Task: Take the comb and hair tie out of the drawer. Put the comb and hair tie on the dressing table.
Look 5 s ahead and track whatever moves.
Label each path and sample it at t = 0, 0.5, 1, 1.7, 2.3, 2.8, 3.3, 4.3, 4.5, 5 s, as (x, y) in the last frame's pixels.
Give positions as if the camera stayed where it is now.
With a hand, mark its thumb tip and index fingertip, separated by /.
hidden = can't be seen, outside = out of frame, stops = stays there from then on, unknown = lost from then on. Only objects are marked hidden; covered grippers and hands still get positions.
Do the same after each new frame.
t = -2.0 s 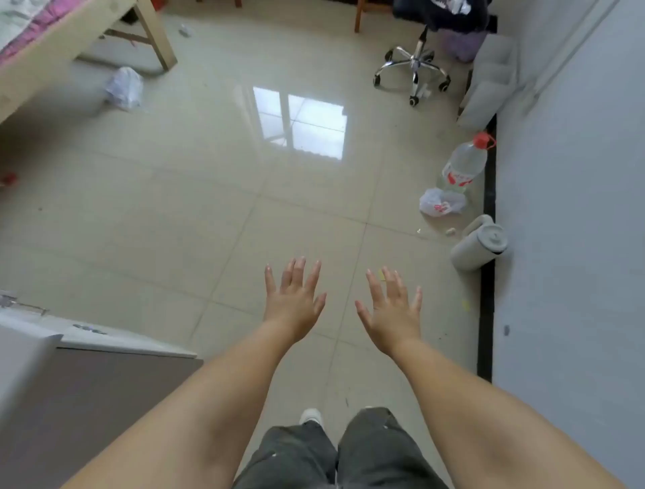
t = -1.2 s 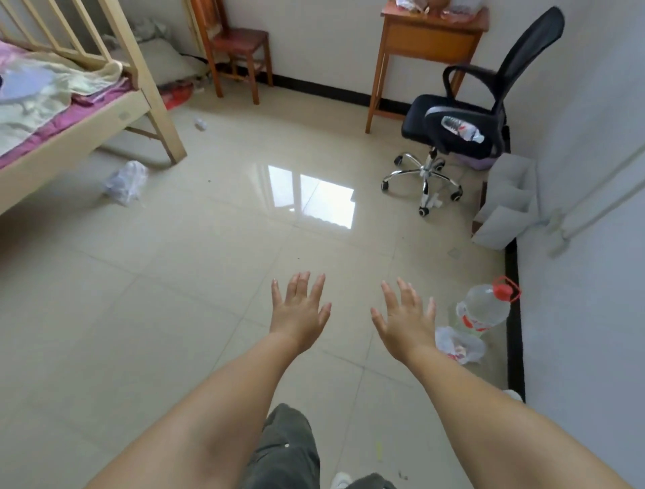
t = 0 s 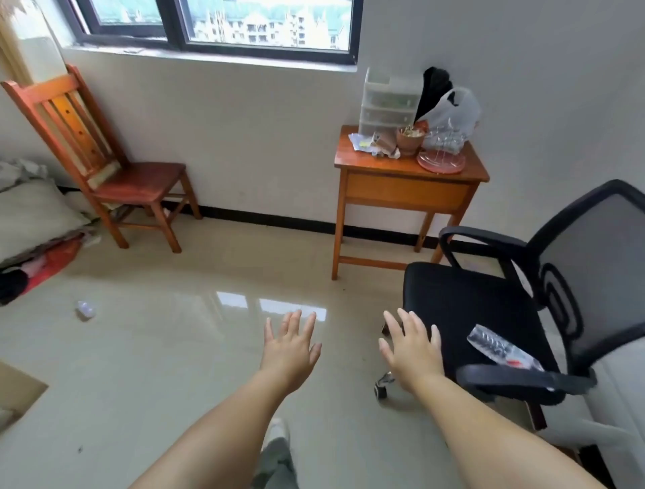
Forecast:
pair of teal combs: hidden hidden hidden (386, 85) (386, 85) (383, 103) (384, 101) (269, 135) (214, 195) (30, 410)
frilly beige and yellow hair tie: hidden hidden hidden (377, 110) (377, 110) (382, 119) (377, 115) (253, 151) (200, 221) (49, 474)
left hand: (317, 338)/(310, 308) (335, 175)/(334, 162) (363, 101)/(363, 91) (371, 86)/(374, 89) (369, 96)/(371, 97) (377, 111)/(377, 110) (379, 109)/(378, 110) (250, 156)/(254, 157) (194, 229)/(198, 231) outside/(55, 488)
right hand: (383, 338)/(387, 311) (376, 190)/(385, 180) (384, 111)/(383, 112) (387, 112)/(386, 107) (384, 118)/(378, 121) (392, 114)/(397, 112) (393, 112)/(395, 110) (282, 146)/(283, 146) (233, 201)/(232, 201) (70, 385)/(69, 387)

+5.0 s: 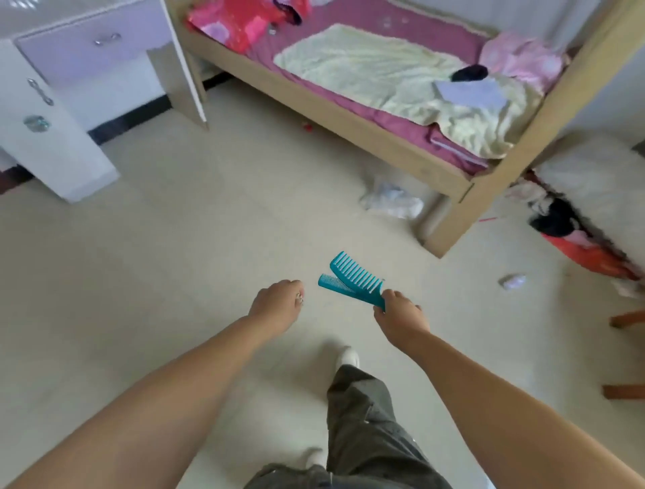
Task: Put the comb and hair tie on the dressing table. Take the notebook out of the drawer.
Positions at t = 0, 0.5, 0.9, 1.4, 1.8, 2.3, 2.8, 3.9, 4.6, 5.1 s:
pair of teal combs: (357, 282) (215, 129) (111, 63) (81, 4) outside outside outside outside hidden hidden
frilly beige and yellow hair tie: (300, 297) (177, 159) (78, 84) (46, 6) outside outside outside outside hidden hidden
left hand: (296, 293)/(298, 297) (175, 167)/(182, 170) (84, 94)/(90, 100) (51, 17)/(58, 18) outside (39, 4)/(40, 2) (35, 7)/(37, 10) (108, 26)/(121, 17) (171, 155)/(194, 154) (245, 311)/(273, 331)
right hand: (379, 303)/(381, 299) (243, 151)/(248, 155) (146, 91)/(150, 94) (112, 34)/(116, 37) (76, 6)/(78, 7) (67, 7)/(69, 8) (76, 1)/(84, 5) (118, 35)/(138, 35) (137, 186)/(149, 203) (182, 355)/(183, 395)

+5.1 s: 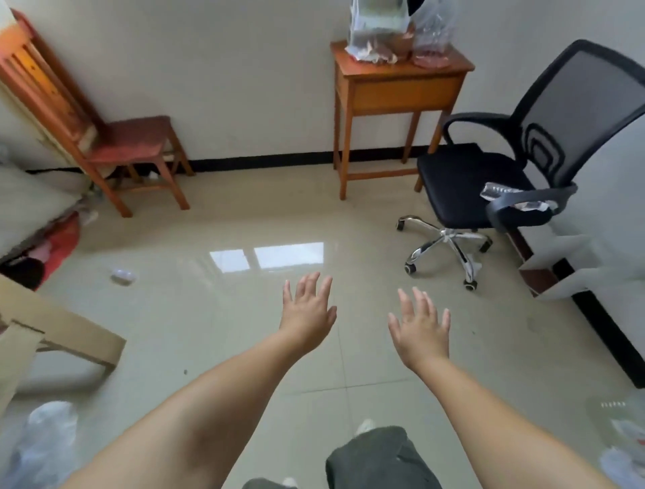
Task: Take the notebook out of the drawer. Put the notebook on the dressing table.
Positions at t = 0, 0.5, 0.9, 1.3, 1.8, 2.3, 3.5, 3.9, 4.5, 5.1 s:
green cartoon notebook: (381, 10) (381, 10) (381, 10) (381, 10) (379, 24) (381, 16) (373, 32) (372, 25) (283, 68) (287, 220)
left hand: (332, 302)/(325, 273) (379, 156)/(371, 142) (370, 75)/(365, 65) (374, 14)/(368, 6) (374, 16)/(363, 17) (368, 7)/(368, 8) (372, 14)/(372, 20) (364, 8)/(368, 12) (289, 76)/(282, 72) (313, 224)/(302, 232)
right hand: (392, 315)/(402, 291) (431, 155)/(436, 144) (410, 74)/(415, 67) (399, 14)/(403, 11) (386, 18)/(394, 15) (393, 7)/(395, 12) (397, 5)/(390, 8) (389, 11)/(383, 12) (302, 57)/(300, 60) (274, 200)/(276, 204)

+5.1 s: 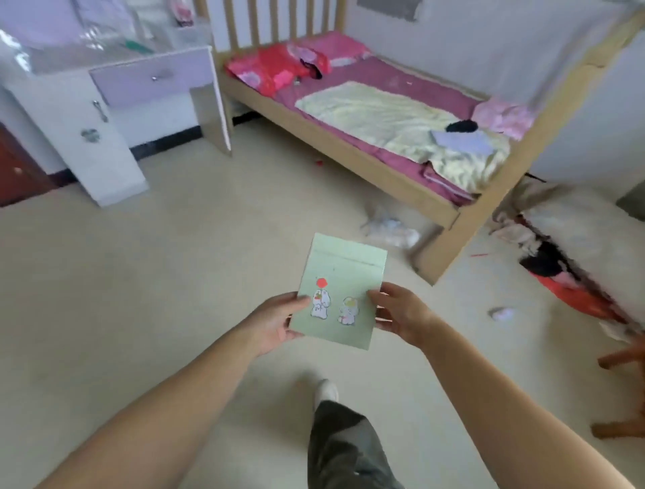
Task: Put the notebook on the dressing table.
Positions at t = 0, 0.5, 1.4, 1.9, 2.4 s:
green cartoon notebook: (339, 290) (183, 172) (99, 63) (80, 43) (84, 47)
left hand: (310, 300)/(317, 296) (164, 183)/(170, 184) (87, 71)/(90, 72) (69, 51)/(73, 53) (74, 55)/(74, 58)
right hand: (368, 293)/(361, 290) (202, 165)/(201, 168) (116, 62)/(112, 62) (96, 43)/(96, 46) (102, 50)/(102, 54)

